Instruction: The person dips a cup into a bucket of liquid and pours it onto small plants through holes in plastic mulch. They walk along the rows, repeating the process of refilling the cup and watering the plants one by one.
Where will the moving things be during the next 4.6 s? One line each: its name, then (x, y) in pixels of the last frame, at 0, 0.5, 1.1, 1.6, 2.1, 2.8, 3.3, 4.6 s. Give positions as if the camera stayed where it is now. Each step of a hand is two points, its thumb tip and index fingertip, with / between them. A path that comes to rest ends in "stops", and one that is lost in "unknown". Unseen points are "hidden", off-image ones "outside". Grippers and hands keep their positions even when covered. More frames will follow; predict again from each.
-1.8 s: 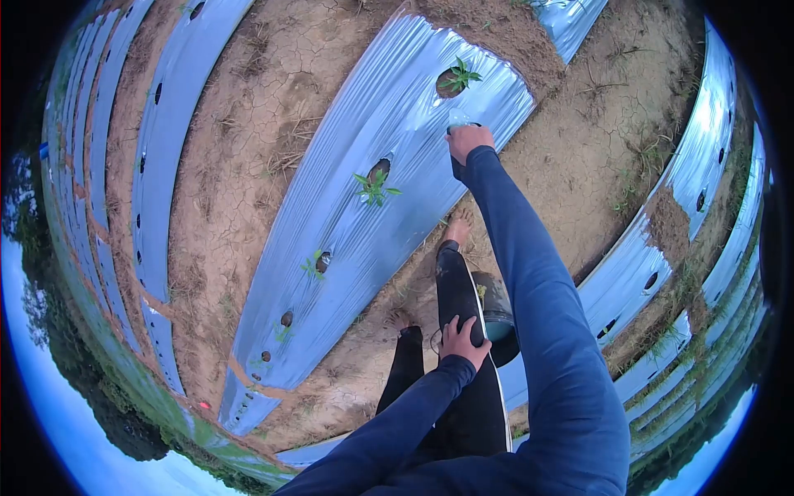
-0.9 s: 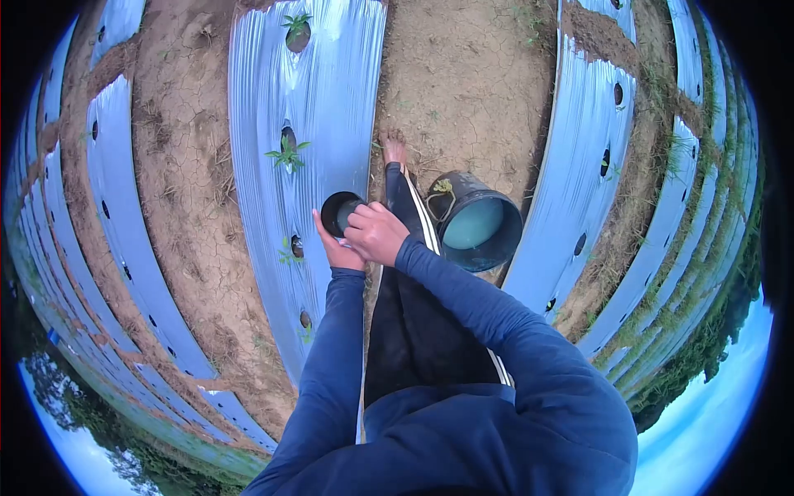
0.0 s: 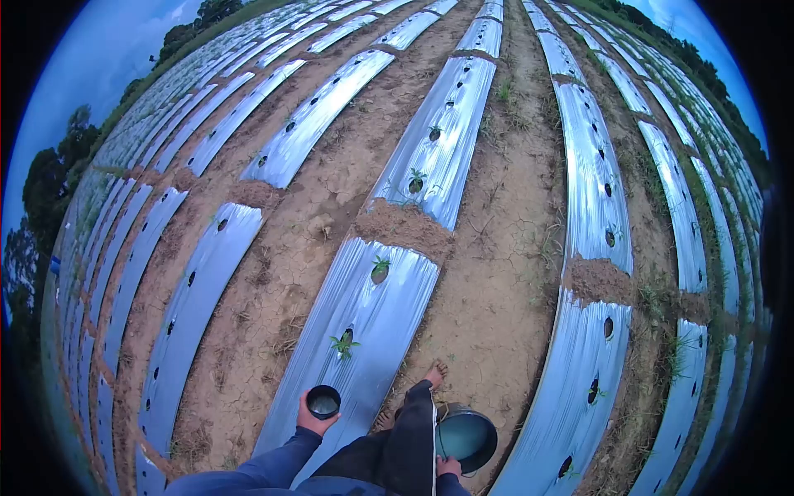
small black plastic cup: (323, 403) (385, 256) (503, 113) (499, 69) (504, 51) (523, 63) (496, 73) (423, 152)
black bucket with wire handle: (464, 439) (502, 441) (579, 324) (592, 184) (558, 107) (542, 102) stops
left hand: (341, 416)/(310, 390) (405, 271)/(371, 243) (517, 127)/(495, 104) (512, 77)/(492, 64) (511, 55)/(495, 47) (529, 64)/(516, 62) (509, 83)/(494, 84) (504, 121)/(502, 140)
right hand: (438, 455)/(445, 462) (516, 432)/(502, 452) (623, 292)/(607, 305) (611, 138)/(607, 147) (561, 74)/(562, 84) (527, 56)/(522, 54) (503, 72)/(502, 72) (431, 153)/(428, 152)

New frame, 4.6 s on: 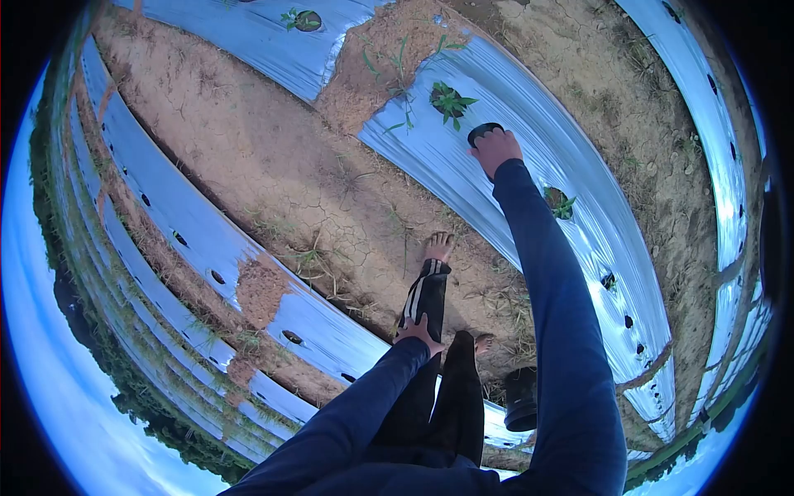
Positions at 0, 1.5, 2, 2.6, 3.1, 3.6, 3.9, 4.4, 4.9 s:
small black plastic cup: (485, 138) (527, 398) (538, 404) (560, 431) (586, 316) (570, 269) (577, 278) (599, 328) (609, 327)
left hand: (446, 348)/(423, 312) (492, 443)/(497, 432) (495, 441)/(499, 432) (490, 434)/(494, 412) (484, 404)/(477, 376) (479, 393)/(470, 367) (481, 393)/(473, 366) (486, 388)/(478, 362) (493, 400)/(486, 379)
right hand: (472, 151)/(483, 148) (528, 397)/(525, 396) (535, 404)/(535, 401) (553, 433)/(555, 429) (578, 332)/(576, 327) (569, 272)/(566, 273) (568, 288)/(569, 287) (591, 330)/(592, 331) (602, 327)/(603, 329)

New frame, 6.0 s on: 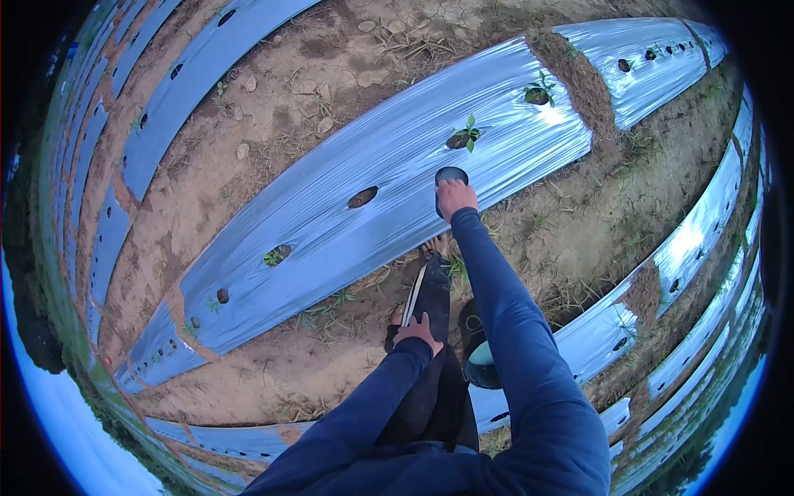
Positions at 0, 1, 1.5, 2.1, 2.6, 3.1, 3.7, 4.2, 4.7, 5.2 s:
small black plastic cup: (450, 188) (523, 138) (558, 122) (622, 101) (650, 82) (651, 81) (684, 86) (672, 76) (673, 72) (688, 110)
left hand: (443, 345)/(424, 313) (471, 299)/(445, 278) (528, 277)/(504, 264) (667, 216)/(651, 188) (695, 172)/(683, 156) (697, 169)/(685, 161) (718, 152)/(709, 142) (710, 146)/(699, 139) (710, 146)/(701, 140) (701, 187)/(689, 184)
right hand: (436, 191)/(443, 192) (512, 136)/(518, 142) (547, 109)/(553, 119) (617, 93)/(619, 103) (644, 70)/(645, 79) (643, 64)/(645, 74) (679, 77)/(681, 83) (666, 66)/(668, 69) (665, 63)/(667, 63) (691, 114)/(695, 114)

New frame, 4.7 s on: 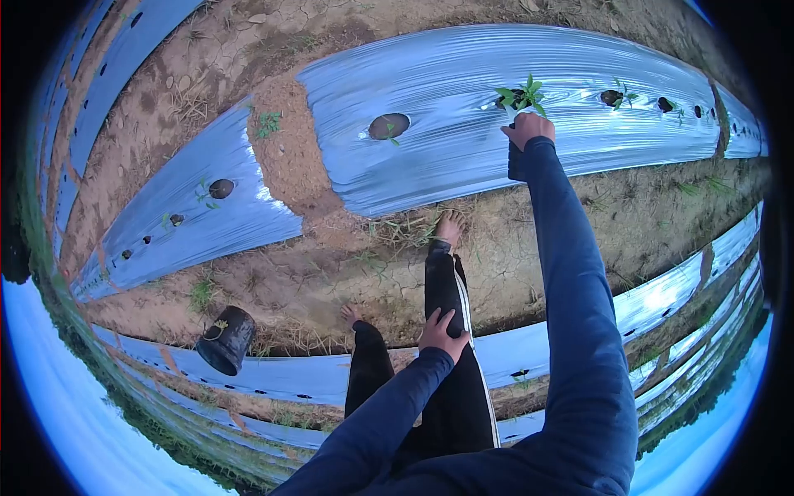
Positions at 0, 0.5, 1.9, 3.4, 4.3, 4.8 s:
small black plastic cup: (522, 150) (445, 253) (305, 432) (441, 465) (600, 425) (652, 396)
black bucket with wire handle: (226, 340) (226, 340) (224, 346) (293, 327) (596, 236) (664, 220)
left hand: (465, 331)/(453, 310) (377, 367)/(372, 347) (192, 344)/(190, 345) (278, 375)/(276, 376) (659, 269)/(634, 276) (709, 253)/(693, 258)
right hand: (504, 129)/(521, 129) (444, 266)/(467, 267) (301, 438)/(314, 442) (434, 468)/(432, 468) (564, 421)/(558, 421) (650, 398)/(646, 398)

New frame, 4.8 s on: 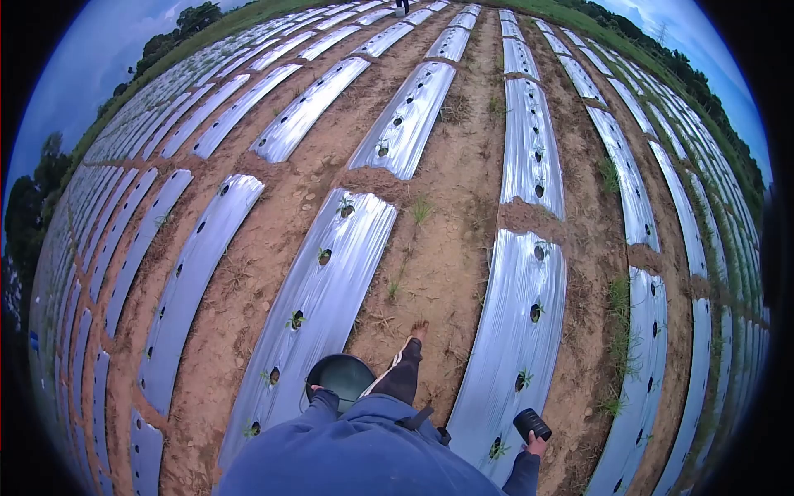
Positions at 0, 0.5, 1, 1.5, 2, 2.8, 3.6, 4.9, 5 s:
small black plastic cup: (532, 427) (539, 359) (539, 292) (466, 252) (429, 257) (421, 255) (322, 323) (276, 368) (277, 363)
black bucket with wire handle: (340, 383) (389, 319) (432, 260) stops

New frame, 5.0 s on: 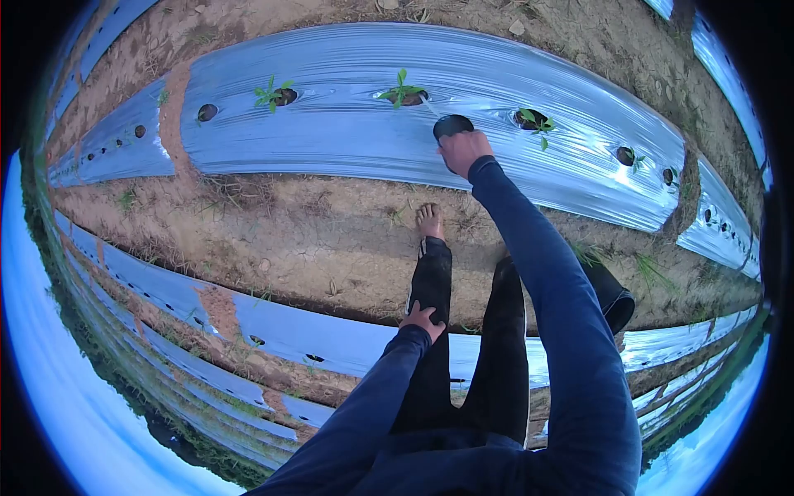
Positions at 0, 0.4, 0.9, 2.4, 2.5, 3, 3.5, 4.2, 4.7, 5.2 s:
small black plastic cup: (454, 136) (546, 187) (572, 167) (629, 195) (632, 197) (668, 212) (673, 211) (665, 248) (606, 329) (640, 332)
black bucket with wire handle: (608, 295) (608, 295) (608, 295) (608, 295) (608, 295) (608, 295) (608, 295) (608, 295) (608, 295) (597, 310)
left hand: (442, 324)/(432, 308) (447, 319)/(436, 305) (459, 319)/(447, 306) (620, 319)/(608, 295) (622, 318)/(612, 293) (628, 317)/(620, 291) unknown
right hand: (442, 151)/(453, 150) (533, 188)/(542, 190) (561, 171)/(569, 173) (631, 174)/(630, 184) (633, 176)/(632, 186) (667, 202)/(665, 210) (676, 198)/(676, 202) (663, 248)/(660, 251) (622, 333)/(612, 333) (603, 344)/(597, 345)

